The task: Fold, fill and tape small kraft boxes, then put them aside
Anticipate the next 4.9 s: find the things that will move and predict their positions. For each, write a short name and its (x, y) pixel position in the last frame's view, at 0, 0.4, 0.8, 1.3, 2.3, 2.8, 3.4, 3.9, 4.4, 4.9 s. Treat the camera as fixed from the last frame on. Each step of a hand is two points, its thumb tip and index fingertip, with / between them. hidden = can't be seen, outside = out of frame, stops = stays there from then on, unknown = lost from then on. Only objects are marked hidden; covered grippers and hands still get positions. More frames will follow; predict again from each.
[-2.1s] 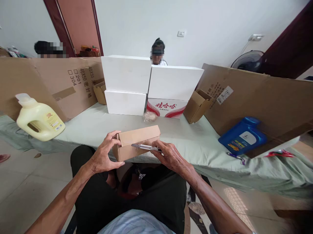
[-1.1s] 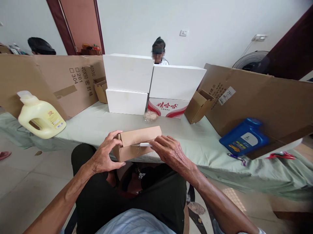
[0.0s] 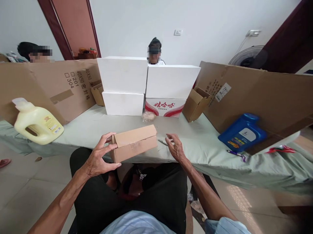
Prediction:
small kraft box: (134, 143) (133, 143) (134, 144) (132, 144) (134, 144) (134, 144) (134, 144) (131, 143) (126, 138) (128, 138)
slim white craft knife: (167, 145) (173, 148) (173, 148) (170, 144) (142, 148) (143, 146) (143, 144) (170, 142) (174, 144) (174, 144)
left hand: (119, 159)/(119, 147) (118, 161)/(120, 146) (118, 162)/(121, 149) (116, 160)/(117, 149) (117, 161)/(119, 150) (116, 161)/(120, 150) (116, 160)/(119, 150) (114, 161)/(118, 138) (107, 151)/(115, 132) (122, 134)/(123, 131)
right hand: (166, 139)/(164, 136) (149, 142)/(153, 130) (149, 144)/(153, 131) (173, 146)/(173, 147) (149, 149)/(151, 152) (149, 146)/(150, 149) (152, 143)/(150, 146) (173, 142)/(171, 144) (140, 140)/(139, 129) (134, 141)/(137, 128)

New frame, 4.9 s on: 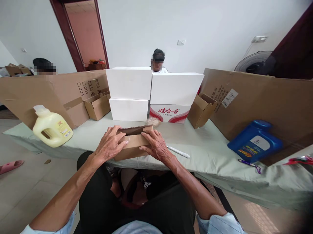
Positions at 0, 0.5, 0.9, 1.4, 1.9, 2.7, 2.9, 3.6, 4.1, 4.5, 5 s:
strip of clear tape: hidden hidden hidden hidden hidden (131, 136) (128, 134) (138, 128) (157, 121) (154, 123) hidden
left hand: (126, 139)/(127, 137) (126, 134)/(128, 135) (127, 132)/(128, 135) (128, 134)/(129, 137) (129, 133)/(127, 139) (129, 135)/(129, 140) (128, 131)/(127, 135) (132, 133)/(131, 127) (125, 137)/(118, 120) (126, 140)/(123, 133) (124, 145)/(121, 137)
right hand: (138, 147)/(140, 134) (134, 146)/(138, 134) (133, 145)/(137, 134) (132, 146)/(136, 136) (131, 146)/(136, 135) (133, 146)/(138, 134) (132, 147)/(136, 135) (144, 126)/(145, 132) (158, 120)/(159, 123) (155, 124)/(155, 125) (155, 123)/(158, 121)

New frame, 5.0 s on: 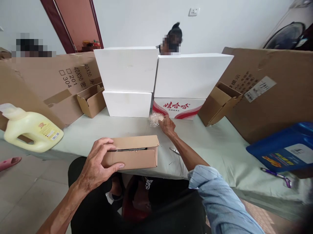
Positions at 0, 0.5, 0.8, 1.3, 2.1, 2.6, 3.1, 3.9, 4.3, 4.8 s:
small kraft box: (131, 153) (128, 161) (125, 165) (123, 167) (123, 170) (122, 169) (123, 181) (123, 181) (121, 169) (123, 163)
strip of clear tape: hidden hidden hidden hidden (121, 151) (124, 151) (129, 150) (131, 152) (159, 118) (157, 120)
left hand: (120, 159)/(115, 149) (118, 159)/(116, 150) (122, 153)/(127, 154) (121, 156)/(120, 160) (120, 148)/(114, 153) (122, 145)/(121, 146) (132, 150)/(125, 149) (130, 150)/(125, 149) (120, 153)/(119, 159) (108, 154)/(116, 152)
right hand: (160, 121)/(163, 118) (141, 156)/(139, 145) (138, 151)/(137, 149) (138, 151)/(137, 150) (141, 152)/(136, 153) (132, 161)/(135, 153) (125, 159)/(129, 154) (133, 156)/(137, 153) (161, 117)/(159, 116) (157, 124)/(156, 122)

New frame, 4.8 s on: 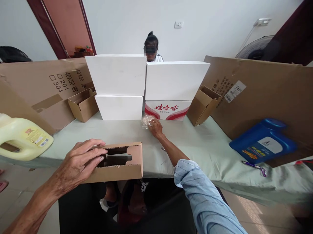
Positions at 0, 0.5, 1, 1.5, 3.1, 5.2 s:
small kraft box: (113, 162) (116, 161) (118, 160) (116, 156) (120, 168) (270, 127)
left hand: (100, 155)/(107, 153) (103, 154)/(110, 151) (103, 155)/(111, 151) (106, 161)/(112, 142) (92, 167)/(80, 148) unknown
right hand: (149, 125)/(148, 124) (151, 122)/(150, 120) (150, 125)/(150, 125) (152, 125)/(151, 122) (143, 163)/(147, 152) (254, 153)/(247, 160)

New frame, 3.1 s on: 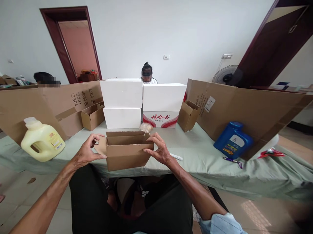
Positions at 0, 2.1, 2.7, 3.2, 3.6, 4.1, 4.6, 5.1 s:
small kraft box: (128, 151) (225, 125) (209, 124) (204, 120) (202, 117) stops
small kraft box: (93, 116) (93, 116) (93, 116) (93, 116) (93, 116) (86, 122) (121, 138) (130, 150)
right hand: (143, 149)/(146, 143) (221, 145)/(219, 152) (209, 133)/(211, 134) unknown

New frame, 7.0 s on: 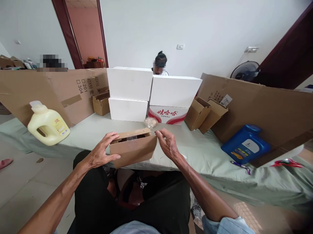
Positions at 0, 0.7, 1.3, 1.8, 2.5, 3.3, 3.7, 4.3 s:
crumpled ball of clear tape: (151, 123) (151, 123) (151, 123) (151, 123) (150, 123) (154, 122) (158, 126) (157, 121)
strip of clear tape: hidden (132, 140) (130, 150) (149, 148) (153, 122) hidden hidden hidden
left hand: (119, 154)/(120, 136) (120, 150)/(119, 132) (121, 148)/(122, 135) (119, 147)/(120, 134) (119, 150)/(120, 136) (120, 150)/(123, 139) (116, 153)/(121, 141) (114, 155)/(121, 145)
right hand: (156, 131)/(155, 137) (133, 135)/(133, 140) (134, 149)/(131, 151) (151, 146)/(148, 146) (152, 120)/(153, 122) (158, 120)/(157, 119) (158, 123)/(160, 122) (144, 147)/(143, 145)

